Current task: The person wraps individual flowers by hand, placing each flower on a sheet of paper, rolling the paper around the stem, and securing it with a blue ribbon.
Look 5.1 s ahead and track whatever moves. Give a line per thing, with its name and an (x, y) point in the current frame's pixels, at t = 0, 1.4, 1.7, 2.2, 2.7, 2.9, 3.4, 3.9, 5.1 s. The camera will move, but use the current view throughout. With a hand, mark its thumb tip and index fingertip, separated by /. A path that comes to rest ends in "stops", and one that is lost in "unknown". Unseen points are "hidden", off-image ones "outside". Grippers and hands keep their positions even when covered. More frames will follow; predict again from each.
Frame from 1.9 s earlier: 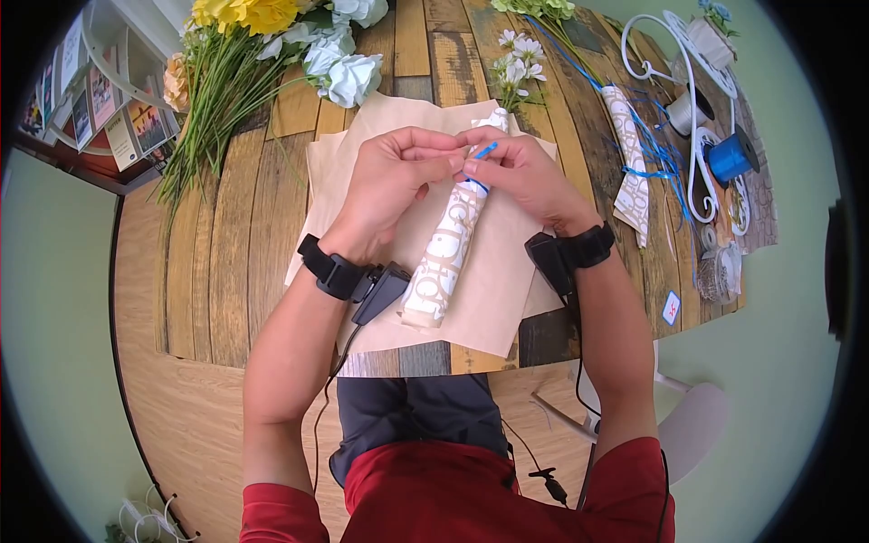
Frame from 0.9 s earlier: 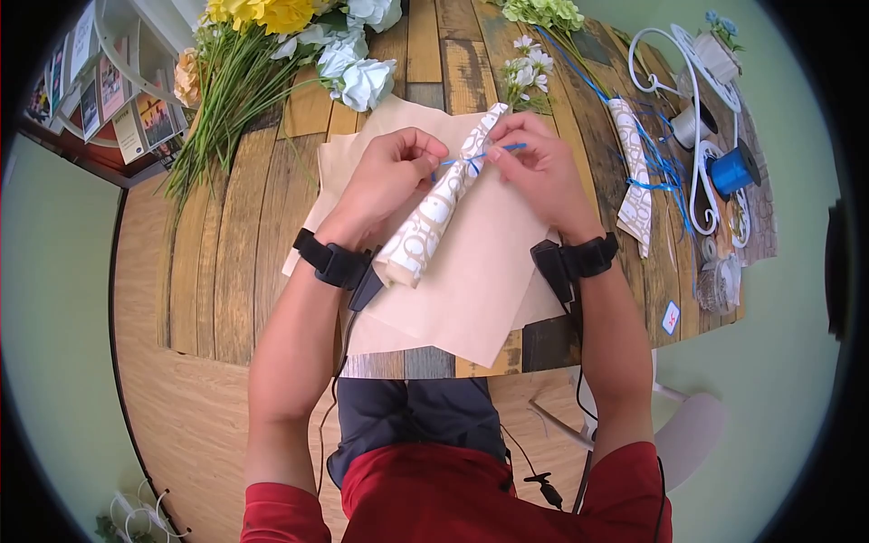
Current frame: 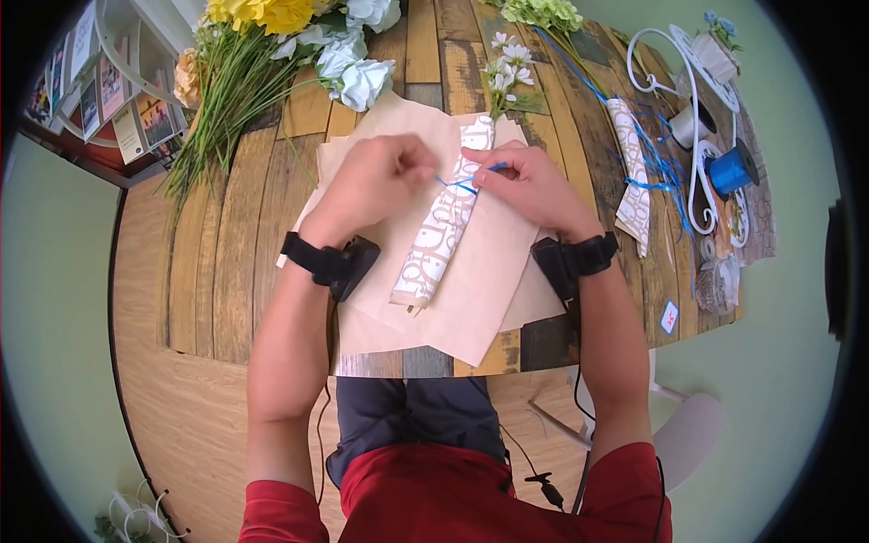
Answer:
white flower wrapped in patterned paper with blue ribbon: (456, 200) (470, 191) (524, 173) (570, 172) (572, 159) (580, 159) (647, 152) (668, 81) (623, 95)
left hand: (430, 200)/(428, 194) (470, 191)/(464, 196) (486, 181)/(487, 189) (496, 192)/(497, 202) (498, 197)/(497, 197) (501, 198)/(501, 199) (499, 203)/(498, 211) (492, 200)/(498, 202) (486, 208)/(495, 201)
right hand: (480, 177)/(473, 165) (483, 160)/(472, 156) (486, 159)/(467, 152) (495, 143)/(463, 147) (510, 126)/(485, 135) (512, 126)/(487, 135) (551, 112)/(532, 121) (649, 54)/(637, 50) (620, 123)/(634, 93)

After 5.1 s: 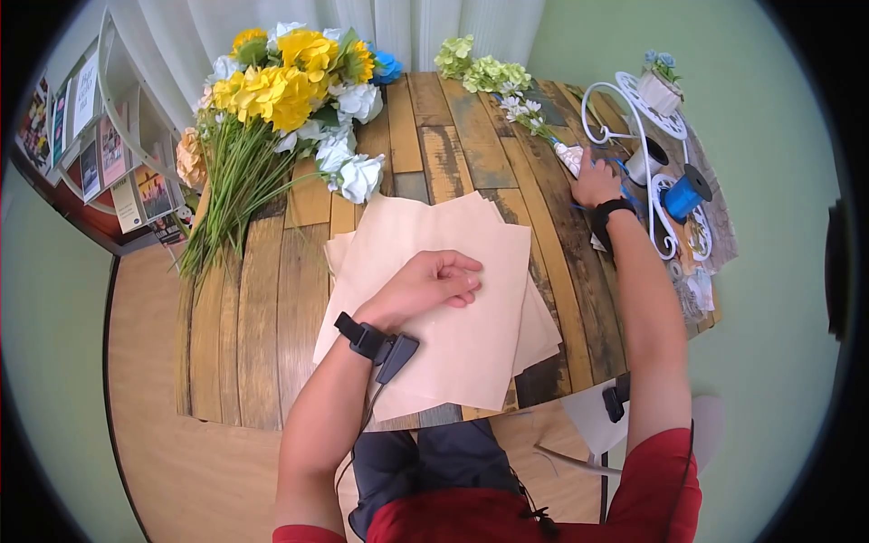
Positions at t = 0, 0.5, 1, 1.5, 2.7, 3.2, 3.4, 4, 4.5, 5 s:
white flower wrapped in patterned paper with blue ribbon: (576, 162) (595, 188) stops
stack of tan wrapping paper: (434, 312) (431, 304) (432, 304) (427, 312) (471, 198) (460, 217) (477, 282) (468, 255) (467, 244) (473, 244)
left hand: (473, 280)/(479, 272) (366, 247)/(346, 216) (345, 298)/(337, 294) (344, 298)/(335, 293) (385, 247)/(386, 225) (398, 253)/(404, 242) (412, 279)/(412, 277) (391, 284)/(376, 297) (343, 284)/(326, 301) (260, 274)/(243, 238)
right hand: (579, 180)/(588, 150) (501, 239)/(509, 208) (483, 218)/(499, 220) (479, 270)/(480, 263) (554, 230)/(559, 208) (550, 221)/(546, 207) (538, 262)/(533, 259) (527, 238)/(525, 229) (515, 194)/(540, 169) (280, 186)/(300, 199)

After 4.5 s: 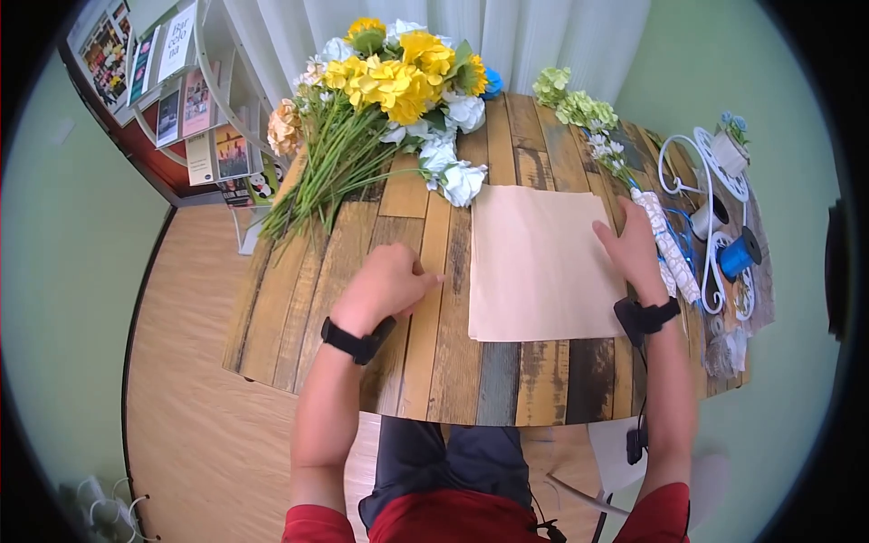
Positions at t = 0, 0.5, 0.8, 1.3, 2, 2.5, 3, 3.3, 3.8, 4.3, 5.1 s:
stack of tan wrapping paper: (546, 265) (550, 266) (550, 266) (550, 266) (550, 266) (550, 266) (550, 266) (550, 266) (550, 266) (548, 292) (558, 324)
single yellow sunflower: (365, 34) (365, 34) (365, 34) (359, 34) (366, 34) outside (607, 193) (581, 225) (567, 245) stops
left hand: (439, 277)/(418, 290) (350, 253)/(340, 214) (325, 231)/(293, 182) (331, 222)/(304, 206) (355, 163)/(347, 162) (358, 69)/(367, 72) (582, 263)/(576, 265) (564, 283)/(549, 287) (550, 309)/(546, 303) (508, 243)/(489, 203) (507, 249)/(501, 230)
right hand: (599, 228)/(622, 209) (387, 174)/(397, 191) (378, 136)/(391, 156) (364, 143)/(380, 157) (648, 189)/(620, 181) (667, 178)/(642, 168) (610, 287)/(605, 253) (601, 328)/(599, 282) (602, 368)/(605, 321) (599, 359)/(608, 316) (603, 355)/(619, 311)

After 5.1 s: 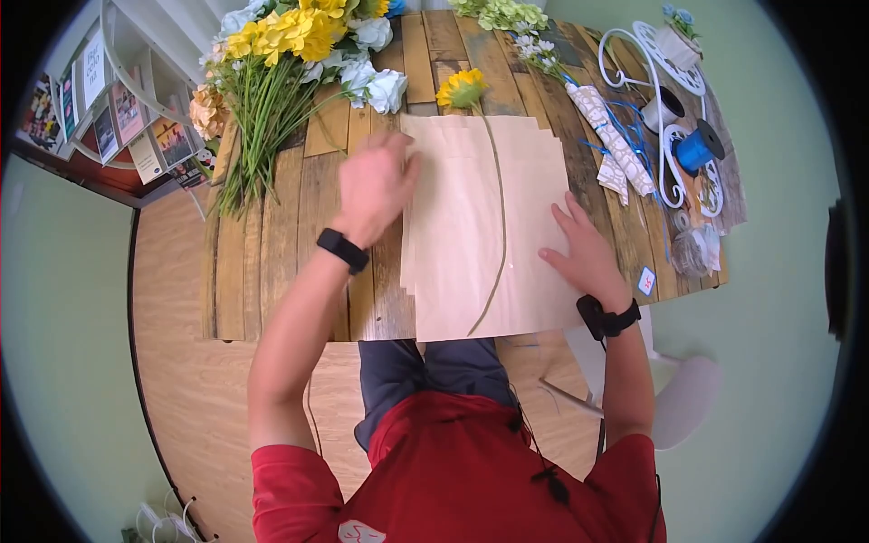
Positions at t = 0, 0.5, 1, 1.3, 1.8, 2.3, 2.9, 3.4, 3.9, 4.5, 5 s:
stack of tan wrapping paper: (489, 227) (481, 204) stops
large bunch of mixed flowers: (282, 76) (282, 76) (285, 74) (287, 68) (288, 69) outside (246, 30) (287, 47) (288, 63) (292, 61) (297, 65)
leafy white rose stem: hidden hidden hidden hidden hidden hidden hidden hidden hidden (166, 75) (204, 19)
left hand: (417, 161)/(410, 145) (290, 199)/(284, 170) (273, 170)/(242, 159) (280, 174)/(265, 174) (290, 180)/(272, 164) (284, 162)/(284, 134) (251, 181)/(268, 152) (248, 156)/(259, 159) (247, 137)/(256, 145) (173, 145)/(183, 153) (218, 97)/(229, 103)
right hand: (547, 254)/(558, 207) (548, 253)/(559, 208) (370, 171)/(380, 142) (277, 154)/(290, 159) (271, 131)/(265, 131) (271, 65)/(243, 74) (231, 106)/(227, 103) (263, 122)/(262, 122) (265, 132)/(272, 131) (271, 124)/(264, 124) (270, 126)/(267, 125)

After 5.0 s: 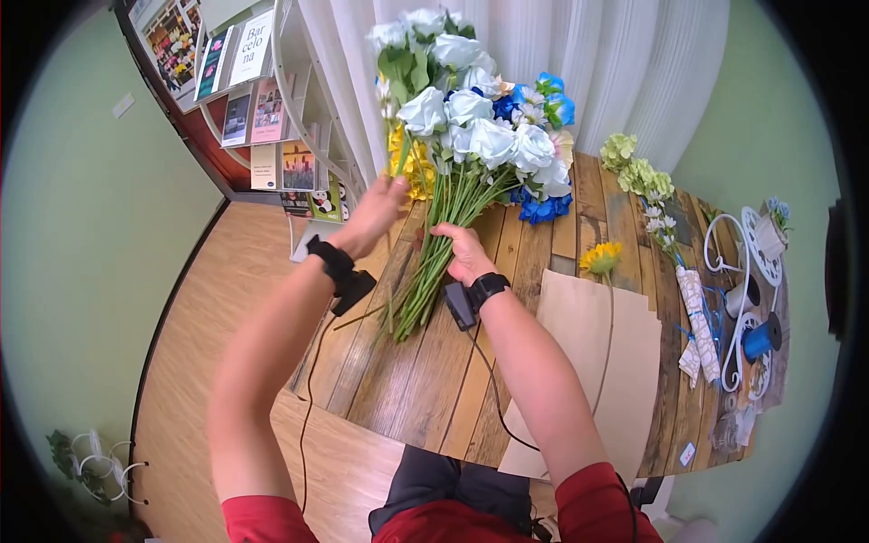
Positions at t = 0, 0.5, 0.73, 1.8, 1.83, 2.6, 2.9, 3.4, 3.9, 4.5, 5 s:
stack of tan wrapping paper: (595, 369) (595, 369) (595, 369) (595, 369) (595, 369) (595, 369) (595, 369) (595, 369) (595, 369) (595, 369) (598, 387)
large bunch of mixed flowers: (470, 174) (477, 170) (478, 169) (457, 163) (458, 164) (456, 169) (453, 168) (448, 166) (457, 151) (458, 150) (455, 161)
leafy white rose stem: (410, 84) (390, 103) (314, 75) (440, 119) (441, 120) (435, 122) (431, 120) (424, 126) (435, 111) (435, 116) (451, 123)
sprig of small white flowers: hidden hidden hidden hidden hidden (317, 139) (308, 89) (445, 145) (448, 126) (448, 127) (466, 132)
left hand: (400, 176)/(404, 184) (374, 172)/(378, 179) (294, 155)/(301, 164) (422, 238)/(405, 249) (422, 238)/(405, 250) (321, 147)/(338, 156) (317, 138)/(331, 153) (445, 223)/(406, 202) (440, 198)/(415, 172) (422, 235)/(402, 176) (511, 283)/(498, 234)
right hand: (434, 227)/(428, 223) (440, 231)/(437, 230) (441, 230)/(438, 228) (423, 217)/(427, 216) (423, 216)/(428, 214) (424, 226)/(444, 227) (422, 224)/(451, 227) (465, 250)/(481, 236) (566, 295)/(564, 266) (607, 394)/(615, 350) (605, 388)/(615, 345)

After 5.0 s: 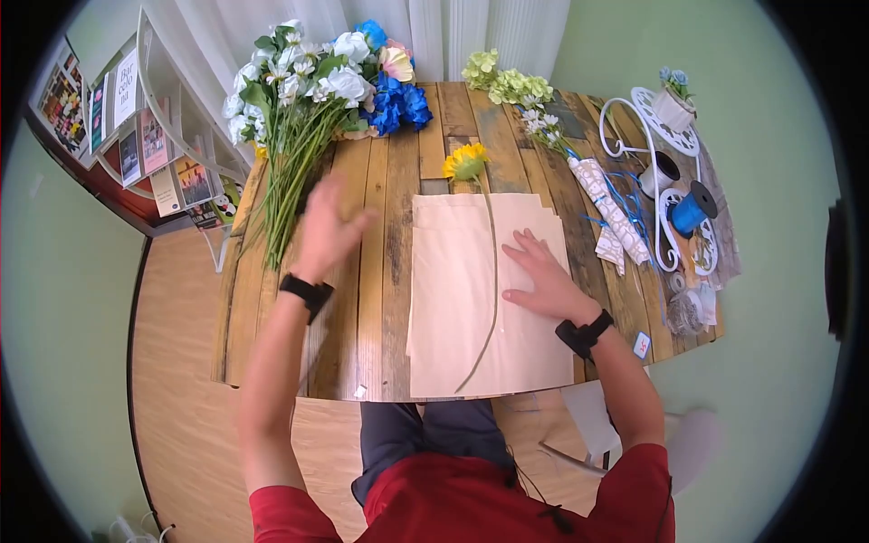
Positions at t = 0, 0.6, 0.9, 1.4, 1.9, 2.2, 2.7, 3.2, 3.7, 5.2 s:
stack of tan wrapping paper: (489, 293) (486, 279) (483, 277) (463, 272) (455, 276) (454, 277) (458, 282) (458, 281) (461, 281) (451, 283)
single yellow sunflower: (493, 244) (493, 244) (493, 244) (493, 244) (493, 244) (493, 244) (460, 242) (471, 242) (503, 245) (484, 240)
left hand: (368, 215)/(343, 174) (425, 256)/(426, 204) (431, 243)/(398, 199) (412, 244)/(403, 238) (392, 242)/(376, 233) (422, 271)/(407, 267) (437, 304)/(424, 306) (438, 297)/(424, 295) (486, 294)/(480, 289) (480, 294)/(470, 282)
right hand: (510, 295)/(506, 248) (524, 262)/(527, 218) (541, 243)/(556, 212) (508, 243)/(505, 222) (513, 238)/(522, 219) (511, 244)/(523, 232) (505, 246)/(519, 235) (508, 237)/(517, 244) (512, 238)/(520, 251) (502, 236)/(490, 237)

